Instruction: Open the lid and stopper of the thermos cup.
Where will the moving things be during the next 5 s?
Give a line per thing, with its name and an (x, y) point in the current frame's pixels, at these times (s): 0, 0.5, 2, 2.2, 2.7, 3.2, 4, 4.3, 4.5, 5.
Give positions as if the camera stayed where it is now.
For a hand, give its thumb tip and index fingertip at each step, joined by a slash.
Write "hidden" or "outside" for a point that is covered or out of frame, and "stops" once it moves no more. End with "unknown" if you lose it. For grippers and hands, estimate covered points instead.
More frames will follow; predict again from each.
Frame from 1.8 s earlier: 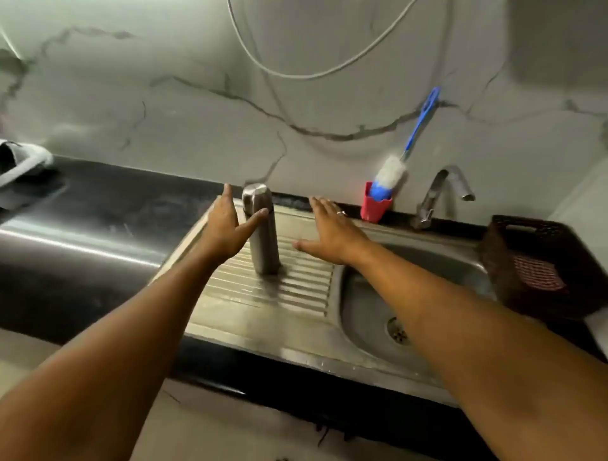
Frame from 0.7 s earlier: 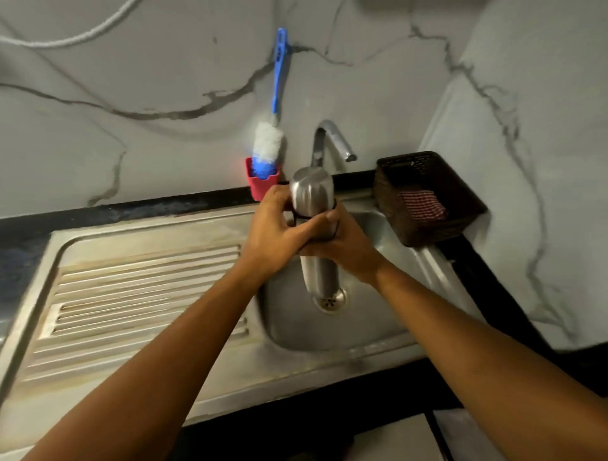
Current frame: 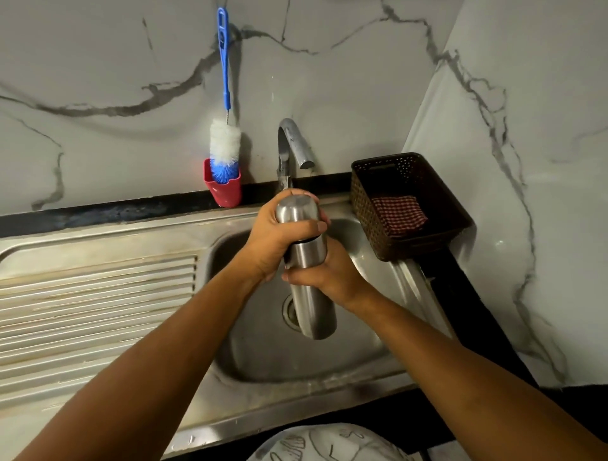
steel thermos body: (311, 287) (310, 287) (306, 286) (308, 292) (306, 297) (286, 299) (263, 321) (275, 316) (294, 315) (314, 288)
steel thermos lid: (298, 214) (295, 220) (284, 220) (293, 221) (283, 230) (162, 299) (144, 354) stops
black thermos stopper: hidden hidden hidden hidden hidden (274, 231) (260, 250) (258, 233) (284, 224) (295, 214)
left hand: (324, 227)/(315, 206) (319, 227)/(296, 208) (315, 229)/(292, 207) (322, 224)/(292, 200) (310, 234)/(299, 211) (186, 278)/(178, 279) (179, 312)/(166, 275) (274, 252)/(282, 200) (317, 246)/(315, 219) (330, 204)/(308, 195)
right hand: (287, 273)/(289, 244) (281, 263)/(296, 234) (275, 279)/(286, 237) (276, 270)/(292, 235) (275, 293)/(280, 250) (255, 293)/(272, 259) (234, 314)/(248, 283) (247, 304)/(254, 252) (275, 299)/(275, 256) (290, 265)/(300, 242)

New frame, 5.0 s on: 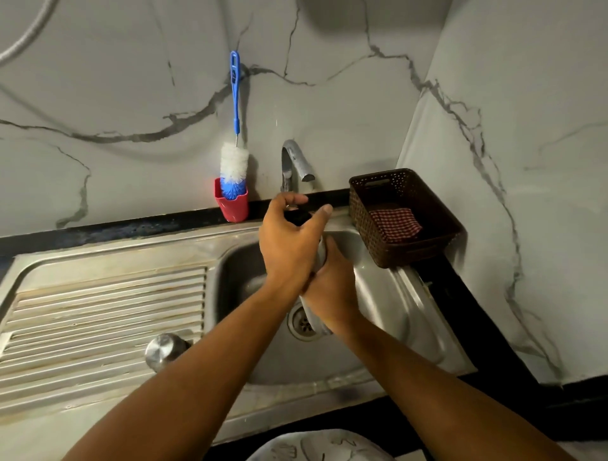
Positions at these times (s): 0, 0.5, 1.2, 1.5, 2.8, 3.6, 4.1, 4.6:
steel thermos body: (316, 285) (316, 287) (316, 282) (315, 294) (305, 296) (262, 294) (240, 309) (238, 309)
black thermos stopper: (298, 218) (299, 217) (298, 215) (304, 221) (289, 229) (177, 249) (160, 304) (161, 308)
left hand: (328, 207)/(309, 201) (330, 223)/(316, 212) (333, 221)/(315, 208) (322, 234)/(314, 204) (300, 238)/(295, 209) (187, 260)/(185, 231) (159, 323)/(168, 292) (163, 330)/(170, 284)
right hand: (295, 266)/(303, 246) (285, 282)/(292, 244) (289, 273)/(297, 234) (294, 286)/(290, 254) (275, 290)/(283, 250) (232, 295)/(245, 265) (214, 308)/(228, 279) (212, 307)/(226, 279)

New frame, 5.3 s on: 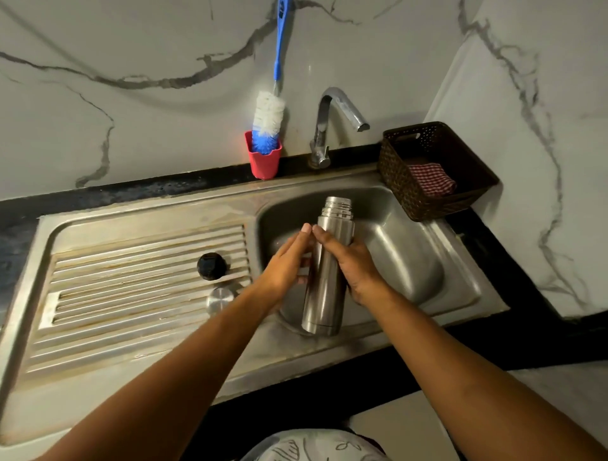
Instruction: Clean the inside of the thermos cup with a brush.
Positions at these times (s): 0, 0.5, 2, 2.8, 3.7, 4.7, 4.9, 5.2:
steel thermos body: (329, 269) (350, 287) (357, 254) (297, 198) (261, 174) stops
blue and white bottle brush: (276, 86) (276, 86) (276, 86) (276, 86) (273, 66) (276, 96) (277, 96) (296, 55)
left hand: (310, 226)/(322, 232) (351, 257)/(354, 260) (357, 224)/(356, 245) (306, 179)/(292, 169) (268, 160)/(250, 150) stops
right hand: (314, 232)/(315, 233) (342, 239)/(335, 261) (360, 224)/(340, 251) (294, 192)/(289, 169) (277, 42)/(278, 50) (278, 90)/(276, 88) (279, 92)/(277, 91) (295, 42)/(288, 39)

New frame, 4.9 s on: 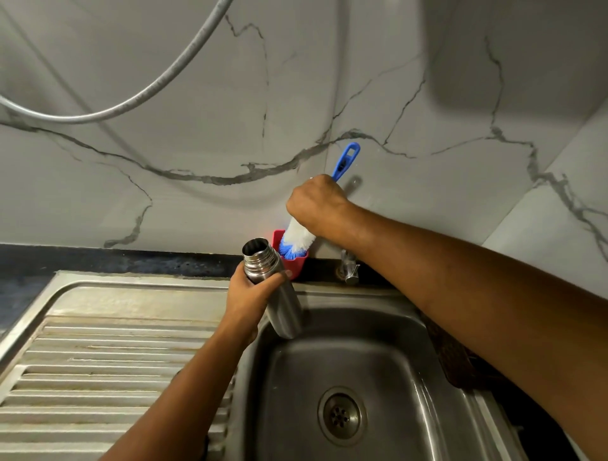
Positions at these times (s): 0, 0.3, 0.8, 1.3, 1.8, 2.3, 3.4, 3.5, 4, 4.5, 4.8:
steel thermos body: (275, 291) (272, 294) (298, 346) (306, 382) (319, 383) (333, 400) (337, 401) (328, 408) (332, 407) (338, 403) (328, 390)
blue and white bottle brush: (313, 210) (339, 182) (440, 291) (463, 401) (502, 394) (400, 393) (375, 441) outside outside outside outside
left hand: (286, 276)/(266, 257) (287, 279)/(268, 261) (321, 332)/(302, 308) (336, 371)/(312, 336) (342, 406)/(332, 361) (370, 426)/(365, 381) (342, 372)/(347, 400) (352, 367)/(351, 405) (352, 398)/(328, 391) (358, 395)/(333, 391) (347, 384)/(325, 383)
right hand: (315, 210)/(313, 208) (338, 174)/(332, 169) (444, 300)/(445, 296) (458, 416)/(459, 408) (499, 401)/(511, 413) (402, 403)/(396, 387) outside/(386, 443) outside/(365, 457) outside outside outside

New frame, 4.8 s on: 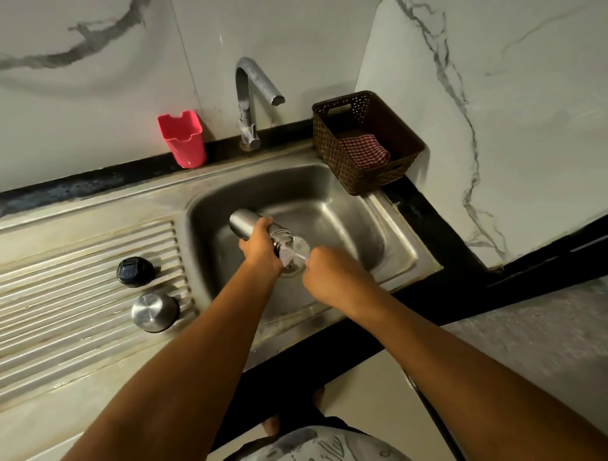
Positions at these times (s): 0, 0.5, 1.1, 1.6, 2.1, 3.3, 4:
steel thermos body: (262, 233) (274, 239) (259, 229) (275, 238) (273, 238) (274, 244) (270, 245)
left hand: (274, 220)/(259, 233) (283, 224)/(274, 239) (268, 216)/(259, 230) (283, 222)/(270, 236) (289, 214)/(270, 235) (289, 231)/(262, 241) (284, 228)/(266, 241)
right hand: (308, 263)/(311, 261) (299, 258)/(299, 268) (311, 269)/(313, 284) (311, 267)/(316, 267) (312, 266)/(313, 266) (310, 288)/(309, 280) (300, 284)/(303, 276)

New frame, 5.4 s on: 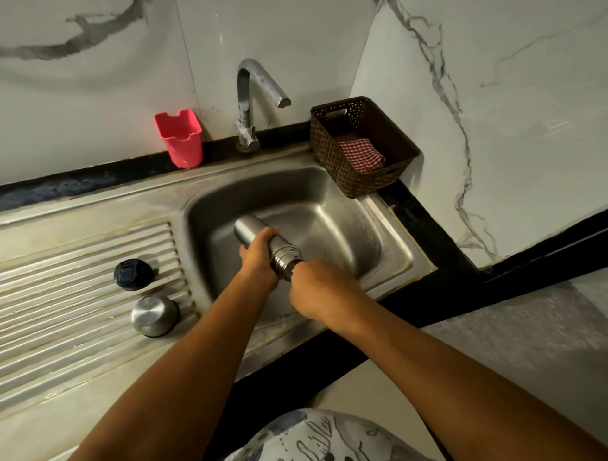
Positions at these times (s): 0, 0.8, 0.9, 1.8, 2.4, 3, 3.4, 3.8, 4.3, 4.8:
steel thermos body: (267, 245) (268, 244) (259, 242) (274, 232) (276, 236) (276, 230) (265, 239) (275, 228) (272, 245) (267, 223)
blue and white bottle brush: hidden (297, 273) (300, 276) (322, 251) (326, 254) (326, 250) (324, 244) (330, 247) (330, 248) (323, 257)
left hand: (280, 226)/(263, 241) (281, 227)/(265, 242) (274, 225)/(259, 239) (276, 215)/(293, 224) (287, 218)/(269, 232) (287, 216)/(260, 229) (277, 220)/(241, 255) (286, 213)/(255, 228) (285, 226)/(248, 256) (278, 209)/(262, 221)
right hand: (298, 283)/(300, 275) (300, 280)/(305, 285) (304, 281)/(307, 301) (320, 254)/(334, 262) (329, 255)/(336, 272) (351, 256)/(353, 272) (365, 255)/(363, 252) (353, 254)/(356, 272) (356, 251)/(361, 255) (347, 270)/(349, 287)

